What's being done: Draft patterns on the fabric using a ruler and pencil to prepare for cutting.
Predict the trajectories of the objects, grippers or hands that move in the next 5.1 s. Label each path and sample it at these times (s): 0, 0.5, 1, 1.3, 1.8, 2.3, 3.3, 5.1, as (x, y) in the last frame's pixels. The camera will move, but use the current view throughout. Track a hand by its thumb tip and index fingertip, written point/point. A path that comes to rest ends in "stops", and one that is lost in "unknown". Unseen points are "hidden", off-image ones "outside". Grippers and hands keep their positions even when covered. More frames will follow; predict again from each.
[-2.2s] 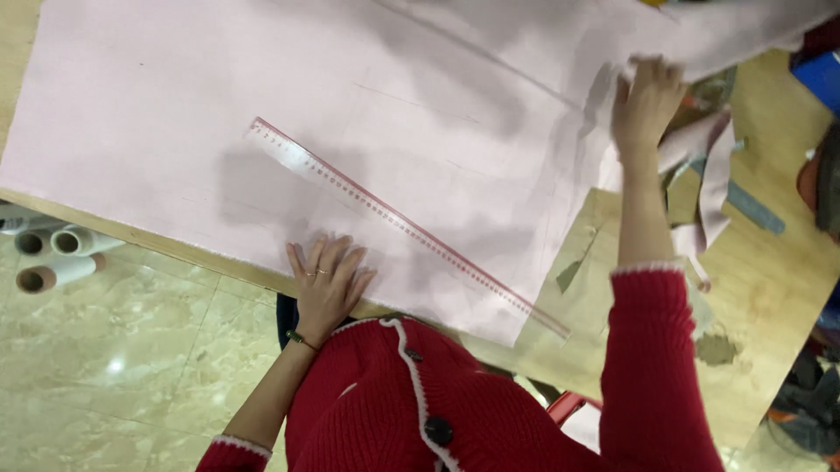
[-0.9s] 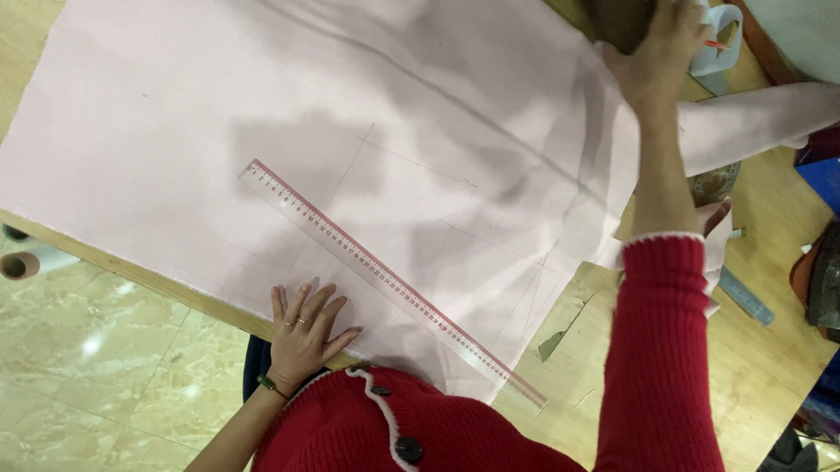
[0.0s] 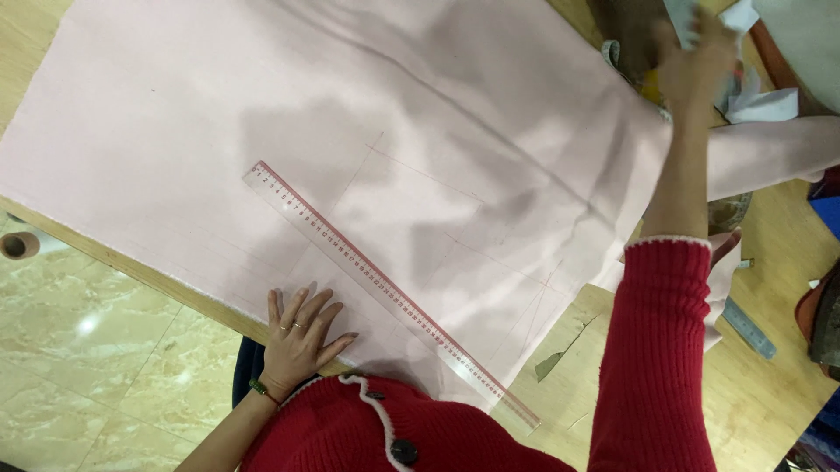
red pencil: (752, 57) (764, 50) hidden hidden hidden (324, 416) (628, 358) hidden
dark wooden block: (630, 29) (628, 5) (491, 355) (375, 416) (182, 370) (234, 363) hidden hidden
wooden drawer: hidden hidden hidden (212, 271) (200, 289) (193, 289) hidden hidden
left hand: (356, 334)/(340, 306) (349, 336)/(335, 309) (224, 270)/(227, 264) (234, 290)/(227, 285) (202, 338)/(200, 325) (200, 340)/(203, 338) (270, 274)/(273, 262) (212, 331)/(208, 323)
right hand: (658, 23)/(689, 22) (621, 42)/outside (434, 429)/(498, 387) outside/(392, 466) (206, 424)/(222, 394) (256, 406)/(267, 380) (567, 301)/(576, 293) unknown

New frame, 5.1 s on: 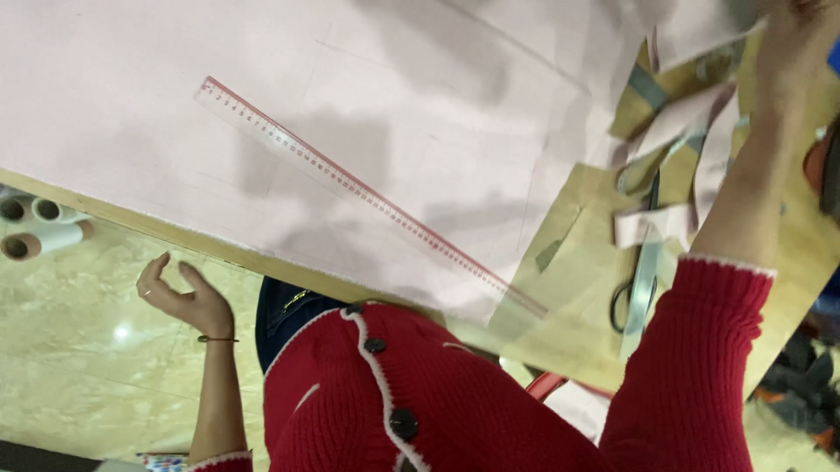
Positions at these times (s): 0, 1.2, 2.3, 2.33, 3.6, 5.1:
red pencil: hidden (516, 188) (570, 203) (579, 186) (615, 131) (627, 154)
metal French curve: hidden (552, 135) (552, 135) (552, 135) (527, 152) (528, 153)
left hand: (180, 264)/(173, 255) (470, 219)/(479, 191) (468, 218)/(476, 194) (468, 217)/(475, 195) (472, 211)/(472, 163) (473, 209)/(469, 161)

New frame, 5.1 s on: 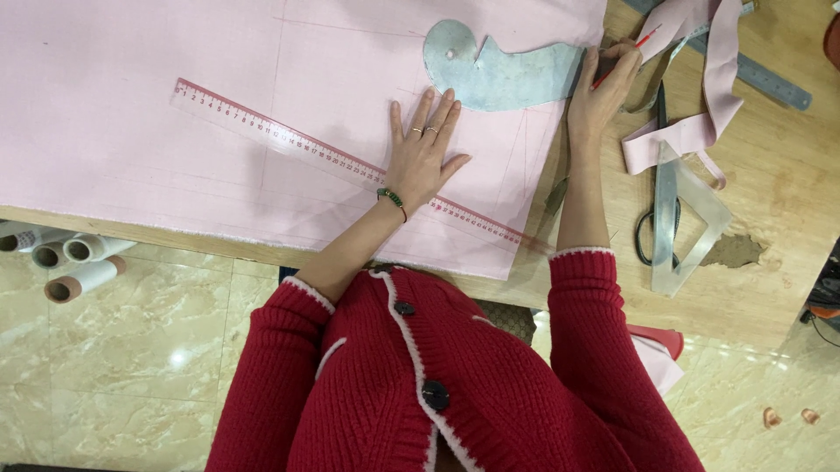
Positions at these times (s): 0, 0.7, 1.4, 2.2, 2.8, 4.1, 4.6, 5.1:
red pencil: (625, 56) (624, 56) (618, 59) (526, 226) (472, 195) (411, 92) (452, 106) (564, 107)
metal French curve: (517, 79) (517, 77) (518, 78) (532, 82) (538, 73) (532, 63) stops
left hand: (472, 153)/(459, 103) (474, 155)/(455, 100) (476, 156)/(455, 98) (445, 86)/(444, 87) (456, 79)/(502, 90) (445, 84)/(515, 96) stops
right hand: (599, 46)/(605, 59) (592, 46)/(602, 59) (586, 49)/(599, 59) (523, 213)/(531, 199) (473, 195)/(468, 179) (408, 80)/(413, 68) (453, 110)/(449, 97) (575, 110)/(562, 101)

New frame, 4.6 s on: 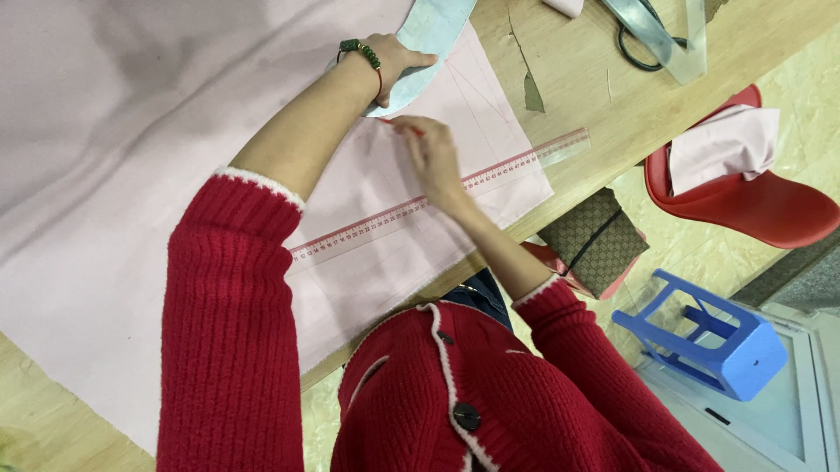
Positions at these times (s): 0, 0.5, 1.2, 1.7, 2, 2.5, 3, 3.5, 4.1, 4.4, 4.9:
clear ruler with red edge: (412, 212) (412, 212) (412, 212) (412, 212) (412, 212) (412, 212) (398, 222) (397, 222) (493, 218) (553, 223) (582, 251)
red pencil: (402, 126) (482, 42) (366, 144) (434, 104) (511, 34) outside outside outside (612, 46) (608, 142) (603, 280)
metal French curve: (428, 33) (427, 29) (425, 32) (423, 35) (425, 36) (427, 58) outside outside outside hidden hidden
left hand: (378, 107)/(434, 60) (378, 106)/(434, 59) (378, 108)/(435, 58) (375, 107)/(433, 60) (425, 70)/(408, 61) (428, 170)/(428, 131) (449, 220)/(437, 203) (455, 216)/(428, 205) (537, 212)/(538, 184) (531, 217)/(526, 177) (526, 195)/(518, 147)
right hand: (405, 128)/(393, 122) (493, 37)/(476, 38) (359, 140)/(352, 132) (447, 101)/(433, 101) (511, 30)/(494, 26) (472, 37)/outside outside outside (540, 213)/(526, 192) (586, 247)/(586, 239) (597, 283)/(590, 281)

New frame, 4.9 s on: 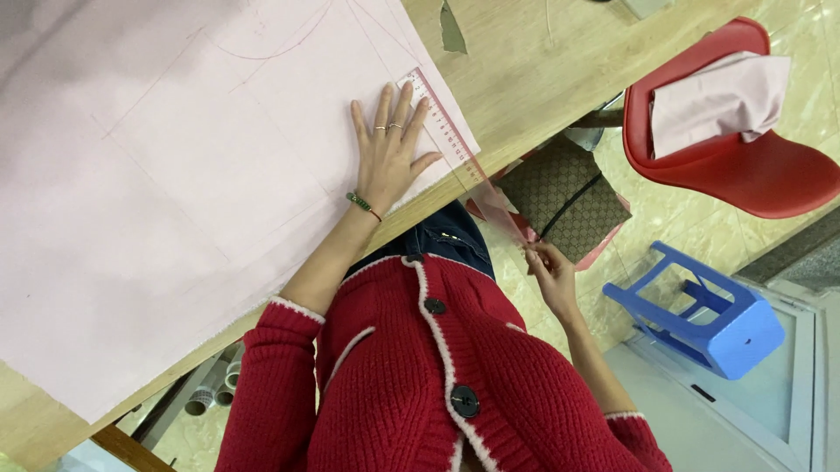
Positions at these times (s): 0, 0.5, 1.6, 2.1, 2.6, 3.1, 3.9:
clear ruler with red edge: (504, 216) (494, 213) (486, 219) (488, 216) (476, 211) (394, 223) (246, 245)
red pencil: (535, 249) (521, 238) (438, 49) hidden hidden hidden (450, 198)
left hand: (443, 153)/(426, 96) (442, 148)/(420, 92) (442, 150)/(416, 93) (443, 150)/(417, 93) (440, 152)/(402, 102) (139, 131)/(155, 142) (320, 188)/(288, 188)
right hand: (528, 252)/(524, 250) (514, 235)/(511, 232) (430, 37)/(428, 57) (464, 39)/(470, 70) (490, 231)/(483, 233) (461, 204)/(440, 195) (481, 181)/(447, 182)

